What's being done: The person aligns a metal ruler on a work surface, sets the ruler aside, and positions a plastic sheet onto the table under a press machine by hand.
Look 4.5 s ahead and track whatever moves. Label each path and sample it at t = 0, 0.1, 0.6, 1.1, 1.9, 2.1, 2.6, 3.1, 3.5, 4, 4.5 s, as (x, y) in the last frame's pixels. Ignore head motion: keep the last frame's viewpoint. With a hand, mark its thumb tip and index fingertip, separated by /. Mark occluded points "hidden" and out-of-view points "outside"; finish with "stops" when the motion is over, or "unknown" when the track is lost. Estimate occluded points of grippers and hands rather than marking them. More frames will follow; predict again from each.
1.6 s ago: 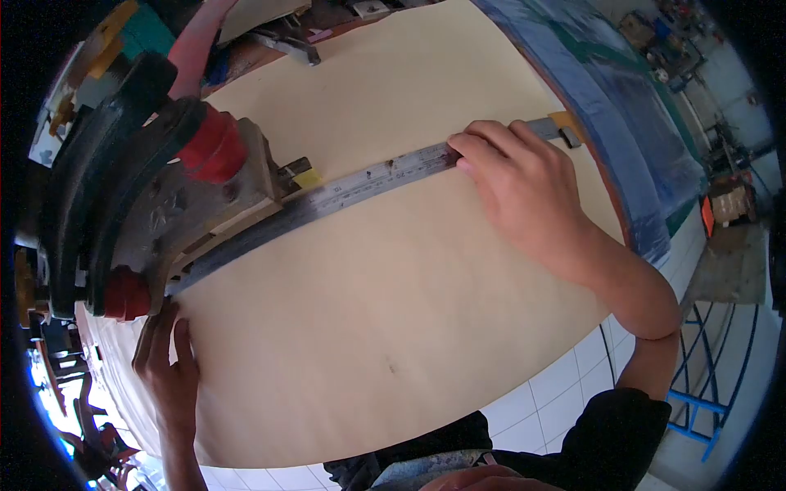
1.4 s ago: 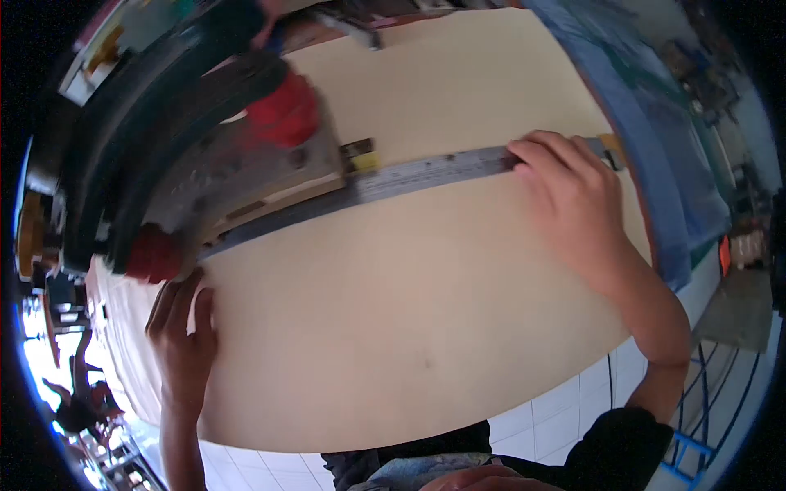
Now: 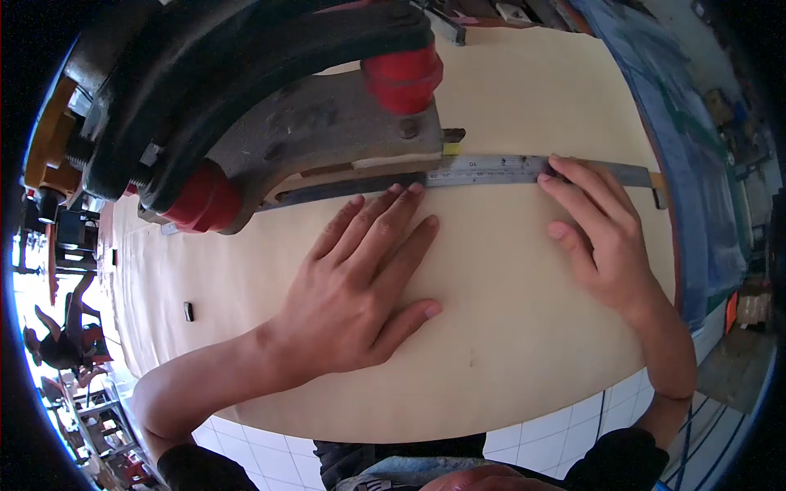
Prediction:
long metal ruler: (424, 176) (430, 172) (427, 174) (440, 172) (443, 171) (443, 171) (433, 174) stops
right hand: (556, 224)/(553, 179) (560, 224)/(556, 180) (555, 227)/(553, 183) (559, 220)/(567, 182) (558, 220)/(568, 182) (559, 220)/(568, 183) (565, 221)/(561, 178) (558, 219)/(559, 176) stops

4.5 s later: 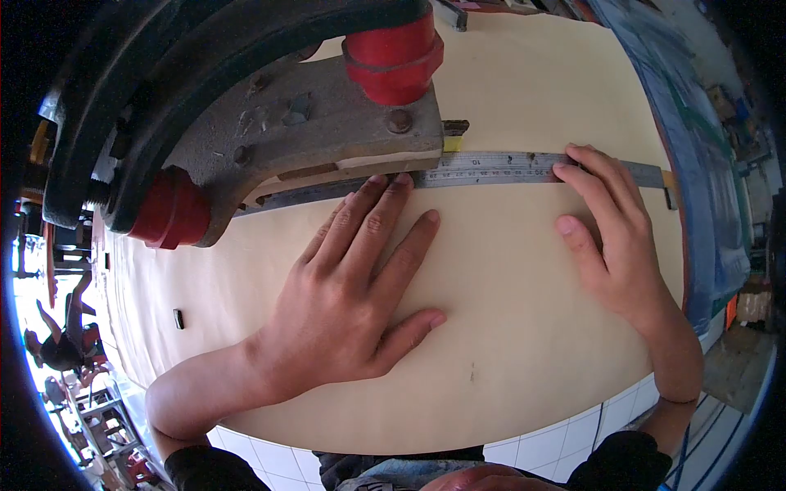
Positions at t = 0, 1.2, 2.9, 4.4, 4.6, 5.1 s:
long metal ruler: (430, 176) (437, 173) (442, 174) (367, 160) (358, 161) (306, 336)
left hand: (430, 316)/(426, 217) (451, 294)/(434, 199) (414, 290)/(432, 198) (312, 454)/(302, 424) (311, 458)/(301, 429) (212, 464)/(171, 475)
right hand: (567, 220)/(567, 170) (570, 220)/(566, 170) (569, 218)/(570, 169) (548, 181)/(535, 153) (542, 179)/(528, 151) (601, 407)/(586, 419)

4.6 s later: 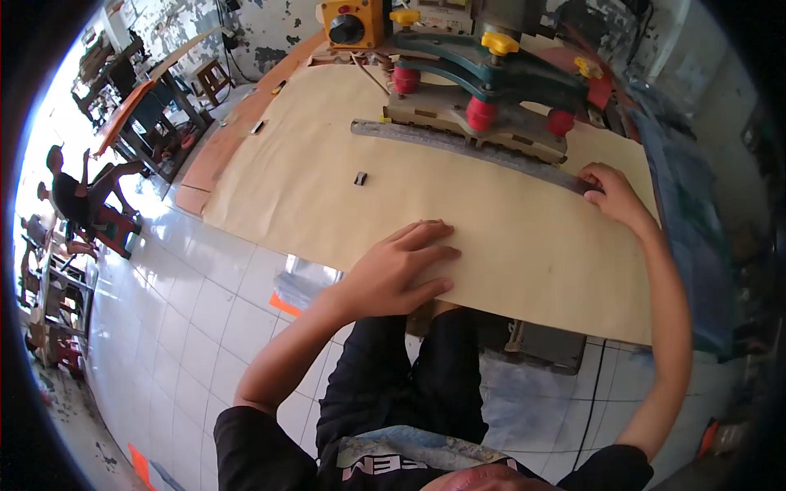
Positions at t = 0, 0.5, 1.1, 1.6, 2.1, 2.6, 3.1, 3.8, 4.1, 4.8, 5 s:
long metal ruler: (511, 161) (499, 195) (393, 355) (340, 406) (130, 220) (214, 125) (256, 93) (260, 94) (258, 94) (252, 103) (252, 103)
left hand: (445, 284)/(455, 254) (362, 253)/(367, 209) (257, 334)/(251, 332) (211, 370)/(204, 383) (160, 345)/(176, 365) (207, 152)/(195, 170) (229, 138)/(220, 137) (224, 140)/(222, 136) (223, 140)/(222, 135) (245, 124)/(246, 112) (255, 123)/(259, 120)
right hand: (588, 195)/(585, 181) (617, 246)/(612, 238) (491, 359)/(484, 347) (479, 371)/(484, 354) (517, 286)/(520, 277) (521, 280)/(522, 280) (520, 276)/(521, 273) (524, 282)/(526, 277) (521, 280)/(526, 277) (525, 281)/(531, 281) (527, 278)/(533, 280)

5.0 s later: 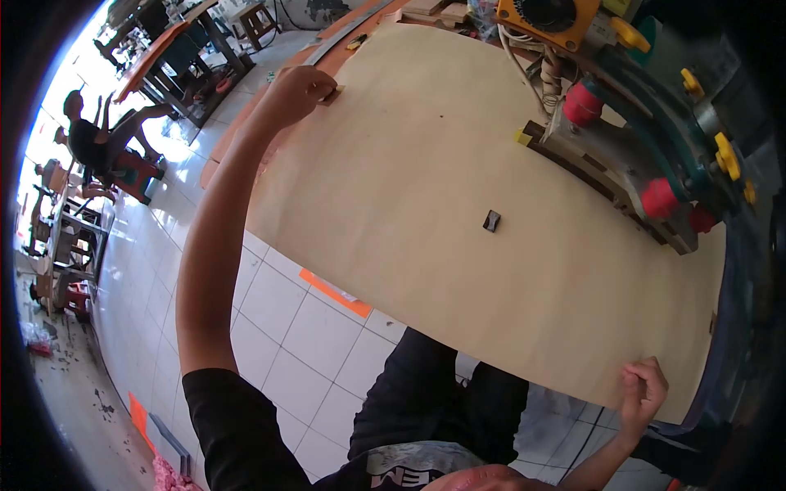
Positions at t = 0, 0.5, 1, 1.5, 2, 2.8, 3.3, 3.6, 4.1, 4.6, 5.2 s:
left hand: (325, 88)/(330, 84) (324, 91)/(331, 87) (316, 93)/(324, 89) (380, 188)/(393, 165) (388, 198)/(396, 179) (393, 200)/(399, 181) (393, 201)/(400, 183) (396, 202)/(402, 183) (386, 197)/(395, 178) (391, 200)/(398, 181) (396, 202)/(402, 183)
right hand: (626, 372)/(627, 371) (631, 371)/(630, 370) (633, 373)/(635, 371) (720, 368)/(724, 363) (713, 389)/(718, 386) (725, 385)/(723, 385) (721, 382)/(723, 385) (722, 383)/(721, 386) (726, 375)/(722, 385) (729, 381)/(728, 384) unknown

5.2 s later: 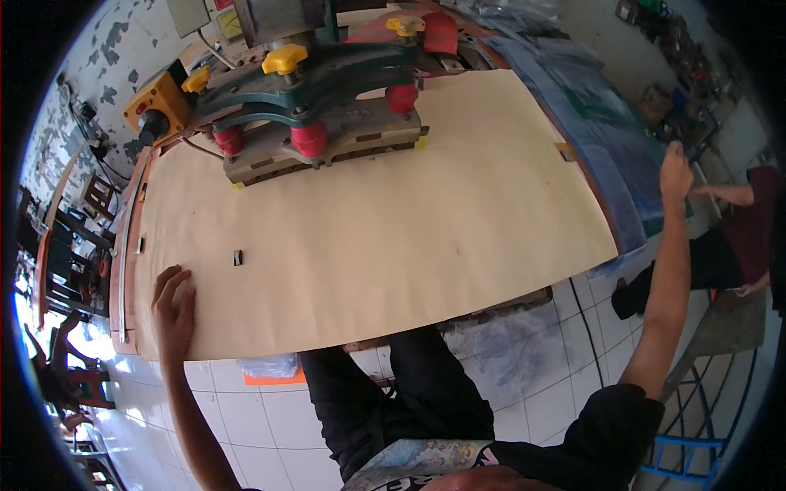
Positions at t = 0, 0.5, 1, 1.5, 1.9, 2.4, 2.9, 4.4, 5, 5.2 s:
clear plastic sheet: (620, 137) (546, 197) (397, 284) (375, 287) (366, 267) (353, 250) (346, 251) (339, 251) stops
left hand: (187, 290)/(186, 275) (224, 348)/(221, 335) (348, 412)/(364, 370) (262, 368)/(281, 338) (234, 313)/(241, 293) (248, 223)/(225, 223) stops
right hand: (672, 156)/(673, 145) (576, 233)/(576, 219) (371, 424)/(365, 406) (489, 320)/(495, 310) (463, 291)/(463, 285) (465, 292)/(464, 288) (465, 293)/(466, 288) (416, 288)/(415, 233) (414, 283)/(416, 230) (417, 282)/(420, 230)

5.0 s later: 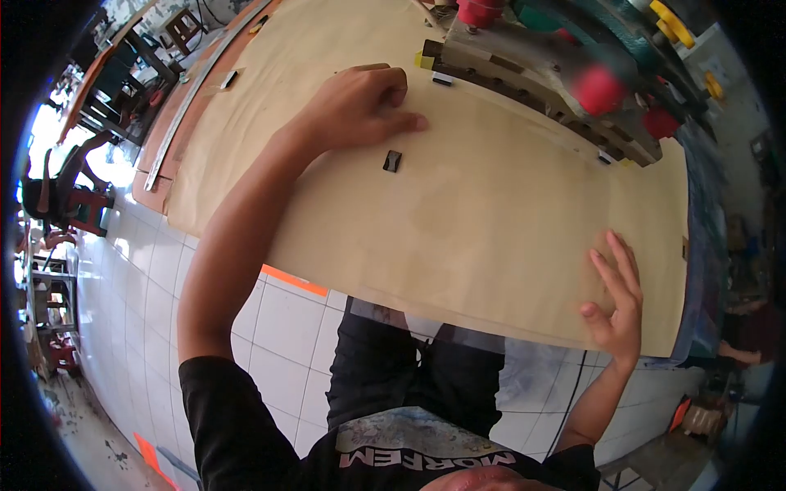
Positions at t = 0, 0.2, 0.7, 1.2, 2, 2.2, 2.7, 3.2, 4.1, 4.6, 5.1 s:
left hand: (419, 123)/(382, 105) (422, 124)/(386, 105) (411, 120)/(383, 103) (411, 121)/(381, 105) (419, 122)/(382, 106) (419, 121)/(380, 107) (387, 175)/(387, 131) (372, 182)/(385, 132) stops
right hand: (581, 307)/(595, 252) (580, 306)/(595, 254) (578, 305)/(593, 256) (580, 304)/(596, 253) (584, 303)/(599, 255) (592, 301)/(606, 257) (682, 317)/(695, 316) (685, 324)/(697, 321) (686, 336)/(698, 325) stops

